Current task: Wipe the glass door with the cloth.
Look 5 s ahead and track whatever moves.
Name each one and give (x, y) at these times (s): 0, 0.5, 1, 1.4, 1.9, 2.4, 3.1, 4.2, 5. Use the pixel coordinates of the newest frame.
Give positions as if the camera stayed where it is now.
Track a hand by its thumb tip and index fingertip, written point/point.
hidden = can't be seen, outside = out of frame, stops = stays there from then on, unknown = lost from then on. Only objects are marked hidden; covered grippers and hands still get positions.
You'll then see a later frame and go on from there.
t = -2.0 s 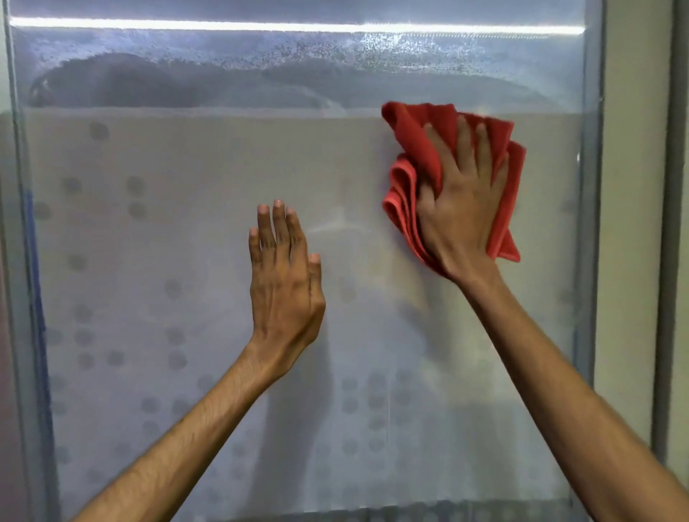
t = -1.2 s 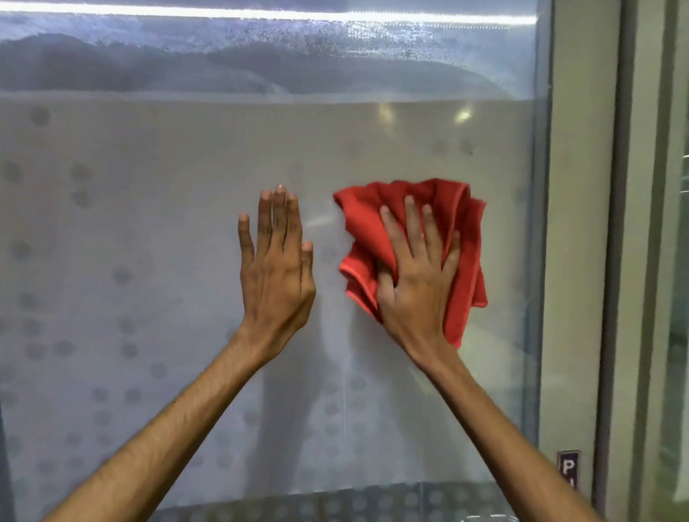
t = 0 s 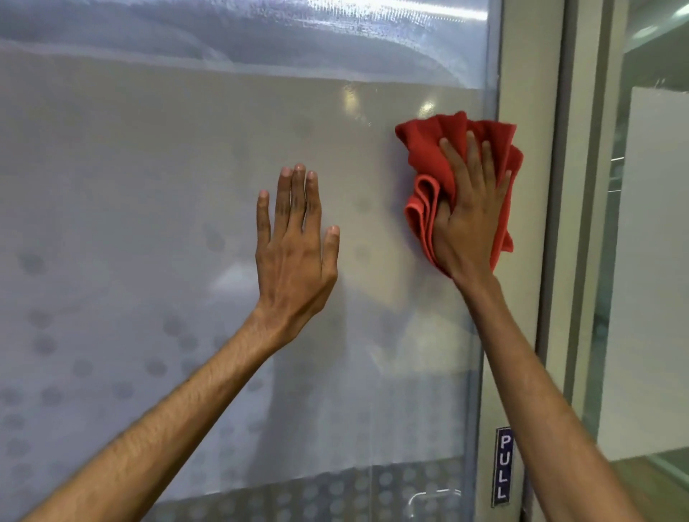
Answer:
red cloth: (461, 188) (450, 349) (365, 357) (300, 331) (262, 256) (242, 98) (8, 57) outside outside
left hand: (328, 223)/(303, 172) (311, 301)/(287, 252) (218, 332)/(192, 287) (146, 304)/(115, 256) (99, 237)/(68, 186) (45, 206)/(13, 147) outside outside outside
right hand: (442, 181)/(450, 142) (431, 365)/(438, 313) (328, 364)/(344, 312) (264, 340)/(259, 285) (219, 258)/(222, 216) (184, 78)/(198, 20) outside outside outside

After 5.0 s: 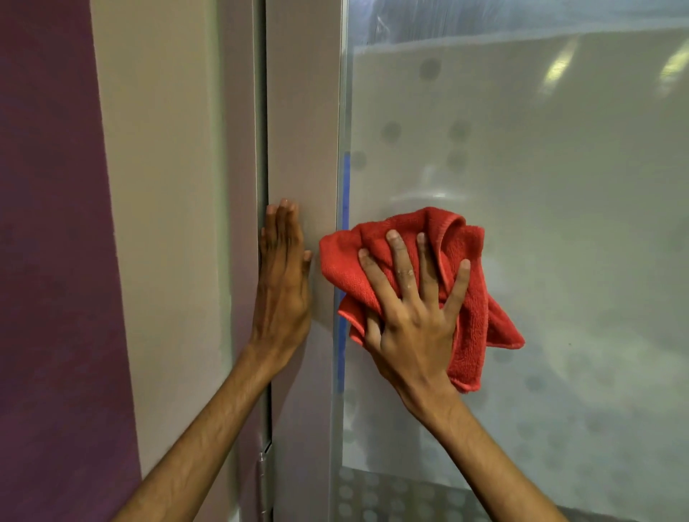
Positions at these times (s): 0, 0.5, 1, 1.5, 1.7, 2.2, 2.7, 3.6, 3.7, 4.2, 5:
red cloth: (418, 293) (424, 380) (461, 210) (466, 266) (471, 347) (600, 92) (579, 370) outside outside outside outside
left hand: (301, 251)/(281, 209) (305, 284)/(291, 244) (307, 268)/(294, 227) (320, 277)/(299, 240) (341, 289)/(324, 249) (393, 209)/(383, 159) (431, 232)/(416, 186) (522, 210)/(510, 160) (517, 218)/(502, 168) (638, 196)/(630, 140) outside
right hand: (363, 295)/(373, 247) (392, 400)/(378, 342) (396, 206)/(418, 149) (408, 268)/(425, 217) (425, 342)/(432, 296) (529, 76)/(568, 10) (530, 377)/(535, 313) (623, 186)/(642, 122) (632, 253)/(655, 187) outside outside

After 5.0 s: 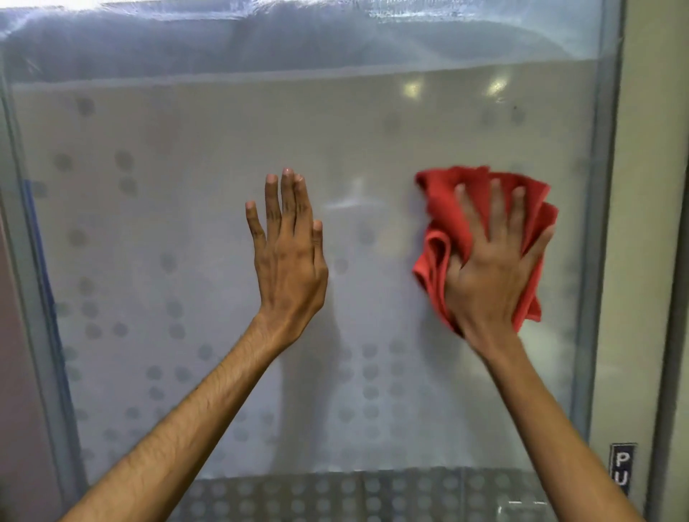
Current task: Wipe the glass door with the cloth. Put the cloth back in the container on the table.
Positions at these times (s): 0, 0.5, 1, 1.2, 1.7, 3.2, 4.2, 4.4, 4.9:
red cloth: (484, 242) (532, 120) (528, 342) (494, 346) (302, 366) outside hidden hidden hidden
left hand: (308, 219)/(289, 176) (334, 229)/(317, 186) (328, 339)/(310, 300) (292, 362)/(274, 324) (200, 378)/(178, 342) outside unknown
right hand: (436, 233)/(461, 188) (494, 101)/(520, 54) (486, 322)/(518, 291) (447, 331)/(482, 298) (250, 367)/(268, 315) outside unknown

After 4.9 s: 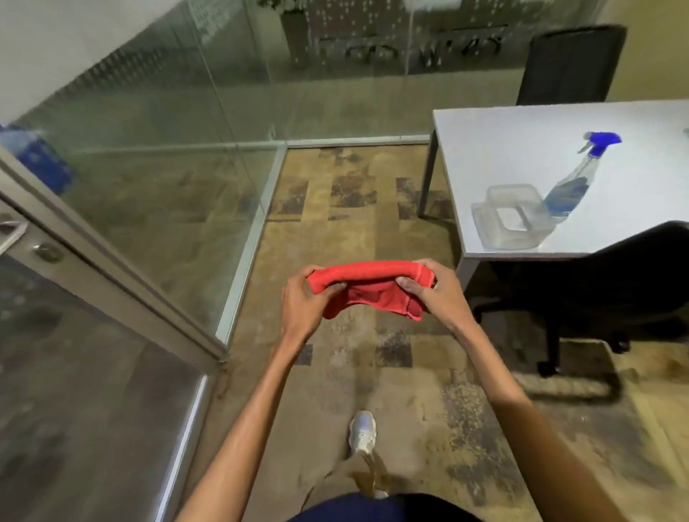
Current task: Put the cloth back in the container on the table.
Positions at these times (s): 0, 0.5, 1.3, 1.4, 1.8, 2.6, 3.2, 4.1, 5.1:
red cloth: (372, 286) (452, 235) (560, 205) (566, 199) (556, 182) (533, 199) (529, 207) (546, 197) (546, 197)
spray bottle with blue nozzle: (576, 181) (576, 181) (576, 181) (576, 181) (576, 181) (576, 181) (576, 181) (576, 181) (558, 135)
left hand: (345, 286)/(332, 281) (429, 223)/(417, 221) (517, 215)/(503, 212) (521, 209)/(513, 206) (521, 196)/(510, 201) (510, 212)/(500, 209) (504, 225)/(496, 216) (540, 191)/(529, 179) (566, 135)/(553, 128)
right hand: (397, 281)/(403, 273) (475, 231)/(482, 238) (569, 209)/(590, 208) (573, 206)/(592, 202) (559, 192)/(572, 188) (544, 210)/(549, 205) (543, 223)/(539, 213) (582, 172)/(598, 169) (579, 102)/(579, 103)

